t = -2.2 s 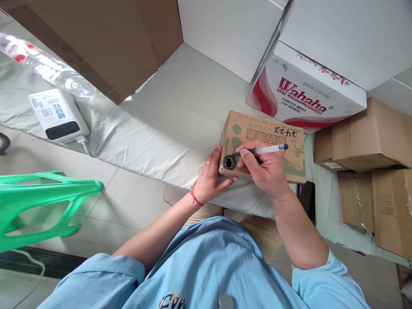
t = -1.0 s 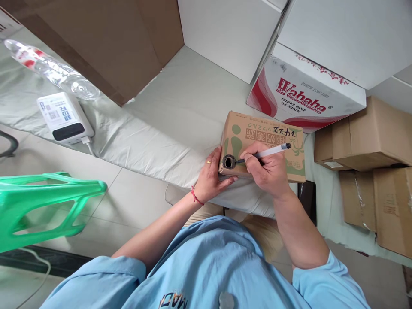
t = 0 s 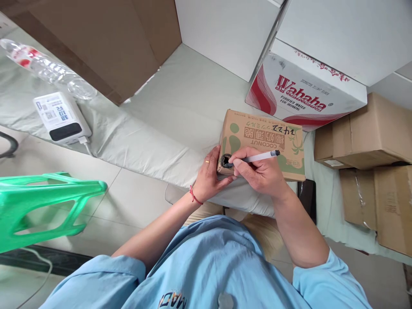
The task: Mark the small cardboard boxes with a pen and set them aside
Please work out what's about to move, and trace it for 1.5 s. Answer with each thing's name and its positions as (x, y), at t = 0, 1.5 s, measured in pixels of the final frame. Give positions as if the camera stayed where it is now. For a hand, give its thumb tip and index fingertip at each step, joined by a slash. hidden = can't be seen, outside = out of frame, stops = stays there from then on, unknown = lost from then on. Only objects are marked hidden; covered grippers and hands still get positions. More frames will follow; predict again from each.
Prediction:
black and white pen: (252, 159) (270, 186)
left hand: (234, 176)/(220, 146) (237, 175)/(228, 151)
right hand: (234, 161)/(231, 167) (293, 203)/(310, 205)

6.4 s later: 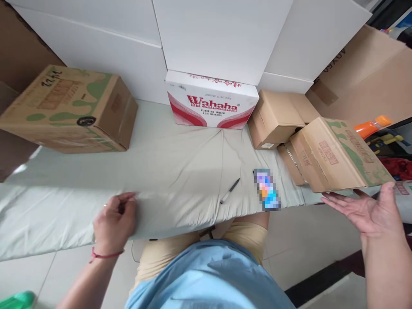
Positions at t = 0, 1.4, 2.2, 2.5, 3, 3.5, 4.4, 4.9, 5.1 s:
small green-printed cardboard box: (338, 155) (302, 169) (182, 173) (182, 173) (182, 173) (189, 173) (184, 178) (162, 175) (157, 179)
left hand: (133, 201)/(135, 197) (159, 240)/(163, 220) (124, 215)/(129, 213) (124, 218)/(136, 216) (130, 215)/(142, 212) (165, 242)/(153, 213) (135, 216)/(136, 199) (112, 216)/(123, 201) (87, 216)/(104, 209)
right hand: (388, 175)/(345, 178) (349, 206)/(323, 178) (266, 175)/(263, 182) (243, 197)/(236, 193) (240, 186)/(236, 181) (242, 172)/(237, 168) (228, 184)/(228, 175) (217, 198)/(208, 181) (211, 207)/(201, 188)

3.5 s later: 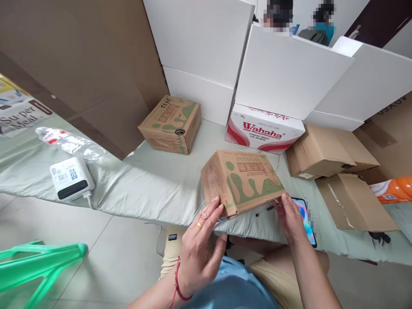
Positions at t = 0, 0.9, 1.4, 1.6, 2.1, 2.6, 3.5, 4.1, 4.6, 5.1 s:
small green-printed cardboard box: (241, 182) (234, 186) (226, 179) (223, 181) (217, 188) (237, 181) (226, 175) (240, 184) (241, 180) (229, 193)
left hand: (221, 234)/(223, 206) (201, 205)/(199, 192) (185, 200)/(187, 191) (170, 195)/(176, 193) (164, 205)/(172, 193) (187, 226)/(192, 209) (165, 199)/(174, 193) unknown
right hand: (282, 194)/(276, 189) (267, 202)/(265, 193) (266, 210)/(269, 193) (263, 216)/(268, 197) (265, 198)/(260, 189) (266, 204)/(263, 197) (249, 213)/(249, 190) (220, 233)/(205, 209) (273, 216)/(252, 190) (276, 181)/(263, 170)

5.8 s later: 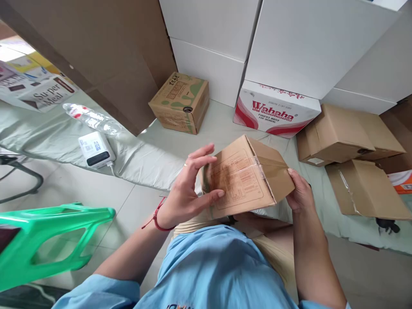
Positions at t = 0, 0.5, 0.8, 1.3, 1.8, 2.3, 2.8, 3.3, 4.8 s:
small green-printed cardboard box: (245, 176) (214, 164) (206, 166) (236, 186) (278, 155) (250, 149) (248, 151) (250, 151) (247, 154)
black and white pen: (281, 187) (281, 187) (281, 187) (277, 188) (275, 188) (273, 188) (306, 167) (276, 73) (246, 98)
left hand: (223, 194)/(214, 165) (173, 167)/(170, 163) (158, 164)/(166, 164) (190, 144)/(198, 152) (212, 140)/(211, 138) (244, 182)/(249, 163) (249, 185)/(247, 170) (252, 186)/(249, 172) (252, 186)/(250, 175)
right hand: (288, 168)/(283, 169) (265, 197)/(267, 162) (244, 204)/(241, 180) (258, 236)/(254, 213) (249, 161)/(253, 134) (282, 188)/(275, 183) (301, 172)/(301, 173) (250, 104)/(253, 109) (227, 109)/(229, 114)

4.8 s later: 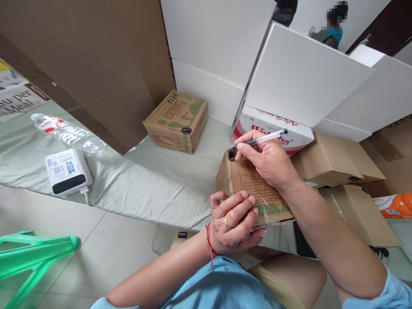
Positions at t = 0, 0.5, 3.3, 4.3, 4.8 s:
small green-printed cardboard box: (254, 189) (254, 189) (276, 166) (282, 171) (281, 172)
black and white pen: (260, 140) (263, 138) (274, 207) stops
black smartphone: (303, 243) (303, 243) (303, 243) (299, 227) (302, 246)
left hand: (262, 229)/(260, 215) (263, 230)/(258, 214) (268, 179)/(248, 162) (267, 189)/(247, 176) (265, 191)/(250, 182)
right hand: (236, 144)/(236, 147) (240, 143)/(241, 146) (286, 194)/(283, 179) (292, 234)/(306, 230) (301, 250)/(295, 232)

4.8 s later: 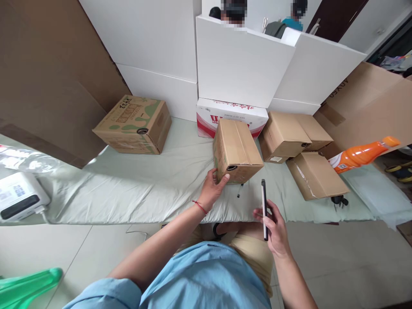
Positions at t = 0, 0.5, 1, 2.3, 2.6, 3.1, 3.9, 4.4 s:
small green-printed cardboard box: (236, 151) (231, 152) (227, 151) stops
black smartphone: (265, 210) (248, 221) (233, 222) (240, 222) (219, 219) (212, 217) (202, 215) (271, 199)
left hand: (229, 173)/(219, 168) (223, 185)/(218, 183) unknown
right hand: (265, 214)/(264, 202) (246, 229)/(246, 209) (222, 230)/(241, 207) (224, 227)/(247, 202) (208, 220)/(230, 198) (202, 216)/(231, 197) (194, 213)/(223, 193) (261, 208)/(282, 197)

